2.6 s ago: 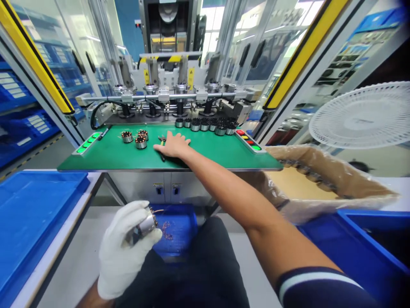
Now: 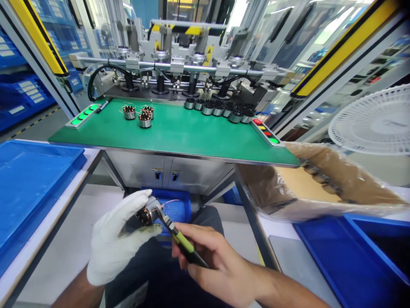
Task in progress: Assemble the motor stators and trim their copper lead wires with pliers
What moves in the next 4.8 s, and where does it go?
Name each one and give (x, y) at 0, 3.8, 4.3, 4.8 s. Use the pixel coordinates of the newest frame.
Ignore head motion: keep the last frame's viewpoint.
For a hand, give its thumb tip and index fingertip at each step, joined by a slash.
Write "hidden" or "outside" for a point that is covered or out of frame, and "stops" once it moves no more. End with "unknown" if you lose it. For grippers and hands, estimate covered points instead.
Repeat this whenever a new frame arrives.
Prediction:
green and black cutting pliers: (183, 241) (198, 125) stops
copper-wound motor stator: (148, 213) (30, 162) stops
large shallow blue plastic tray: (29, 192) outside outside (93, 191)
right hand: (190, 266)/(164, 225) (72, 194)/(80, 180) (63, 204)/(73, 199) (109, 239)/(109, 219)

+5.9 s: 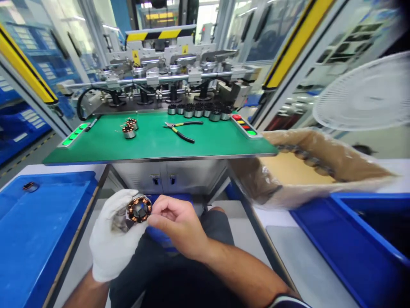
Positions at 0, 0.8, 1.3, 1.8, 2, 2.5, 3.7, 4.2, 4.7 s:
copper-wound motor stator: (138, 210) (140, 204) (150, 207) (152, 218) (155, 221) (154, 222) (149, 224) (153, 227) (148, 221)
left hand: (145, 215)/(132, 196) (147, 211)/(125, 183) (158, 212)/(151, 194) (159, 217)/(153, 201) (159, 220)/(153, 204) (161, 222)/(155, 202) (159, 225)/(155, 207) (163, 240)/(166, 220) (156, 218)/(152, 206)
right hand: (144, 223)/(154, 219) (152, 227)/(157, 230) (156, 227)/(160, 224) (161, 212)/(168, 212) (169, 200)/(173, 210) (170, 205)/(174, 201) (166, 226)/(161, 228) (159, 240)/(156, 229) (165, 223)/(156, 220)

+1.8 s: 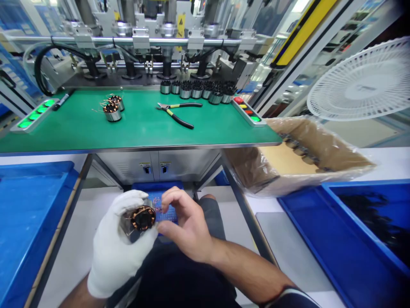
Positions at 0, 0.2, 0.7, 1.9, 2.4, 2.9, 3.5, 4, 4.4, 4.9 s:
copper-wound motor stator: (143, 219) (146, 221) (146, 224) (139, 228) (144, 234) (138, 229) (143, 218) (151, 221) (149, 208) (156, 198)
left hand: (151, 220)/(144, 203) (152, 222)/(144, 205) (155, 225)/(146, 203) (152, 232)/(147, 212) (159, 253)/(161, 227) (149, 225)/(143, 214) (131, 221)/(147, 230) (124, 214)/(155, 212) (134, 235)/(127, 201) (149, 222)/(147, 195)
right hand: (155, 218)/(163, 216) (165, 202)/(169, 212) (167, 210)/(171, 204) (162, 237)/(156, 242) (156, 268)/(150, 244) (161, 237)/(150, 237) (160, 223)/(158, 229) (166, 227)/(163, 232) (169, 205)/(166, 212) (170, 202)/(169, 208)

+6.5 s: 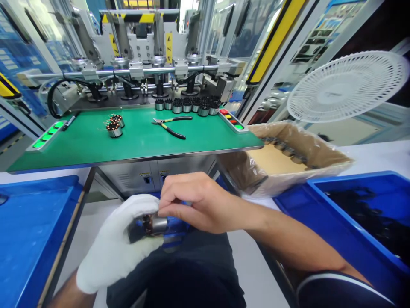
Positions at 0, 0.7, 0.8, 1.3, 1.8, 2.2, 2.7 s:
green and black cutting pliers: (169, 126) (169, 126) (169, 126) (167, 128) (180, 234) (163, 247) (169, 243)
copper-wound motor stator: (156, 223) (137, 216) (134, 216) (114, 216) (116, 219) (128, 218) (129, 218)
left hand: (158, 233)/(160, 209) (142, 226)/(135, 209) (138, 222)/(134, 207) (115, 225)/(107, 208) (115, 225)/(109, 210) (128, 227)/(122, 209) (133, 226)/(119, 206)
right hand: (158, 212)/(164, 217) (156, 221)/(162, 225) (152, 210)/(156, 207) (164, 138)/(169, 128) (188, 241)/(169, 215) (181, 269)/(151, 229) (184, 263)/(157, 228)

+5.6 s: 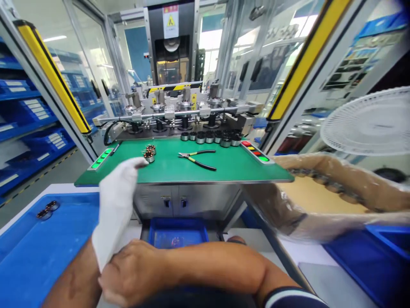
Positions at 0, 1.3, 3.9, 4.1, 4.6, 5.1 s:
copper-wound motor stator: (149, 157) (176, 219) hidden (184, 246) (187, 254) (182, 243)
left hand: (131, 164)/(143, 161) (173, 224)/(180, 218) unknown
right hand: (98, 282)/(118, 273) (180, 241)/(182, 235) (200, 236)/(199, 235) (203, 242)/(199, 242) (201, 274)/(194, 250) (198, 254)/(199, 250)

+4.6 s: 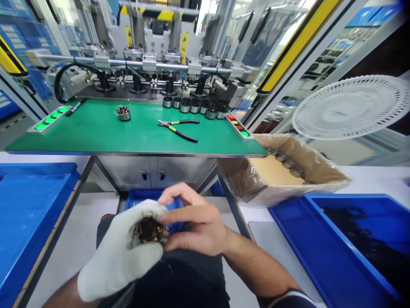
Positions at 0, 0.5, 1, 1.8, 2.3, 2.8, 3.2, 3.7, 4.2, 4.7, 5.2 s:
green and black cutting pliers: (176, 127) (176, 127) (176, 127) (176, 127) (176, 127) (176, 127) (176, 127) (176, 127) (173, 126) (186, 167) (172, 236)
copper-wound motor stator: (151, 231) (146, 221) (153, 213) (160, 229) (164, 233) (159, 227) (153, 203) (162, 211) (142, 207) (131, 204) (133, 204)
left hand: (157, 239)/(169, 225) (150, 221)/(155, 205) (159, 231)/(147, 192) (155, 217)/(165, 218) (153, 205)/(170, 206) unknown
right hand: (164, 253)/(159, 227) (164, 231)/(166, 226) (171, 217)/(168, 224) (175, 222)/(175, 225) (172, 219)/(173, 220) (169, 214)/(168, 217) (171, 190)/(175, 199) (167, 199)/(171, 207) (166, 138)/(169, 117) (193, 177)/(182, 158) (180, 256)/(158, 217)

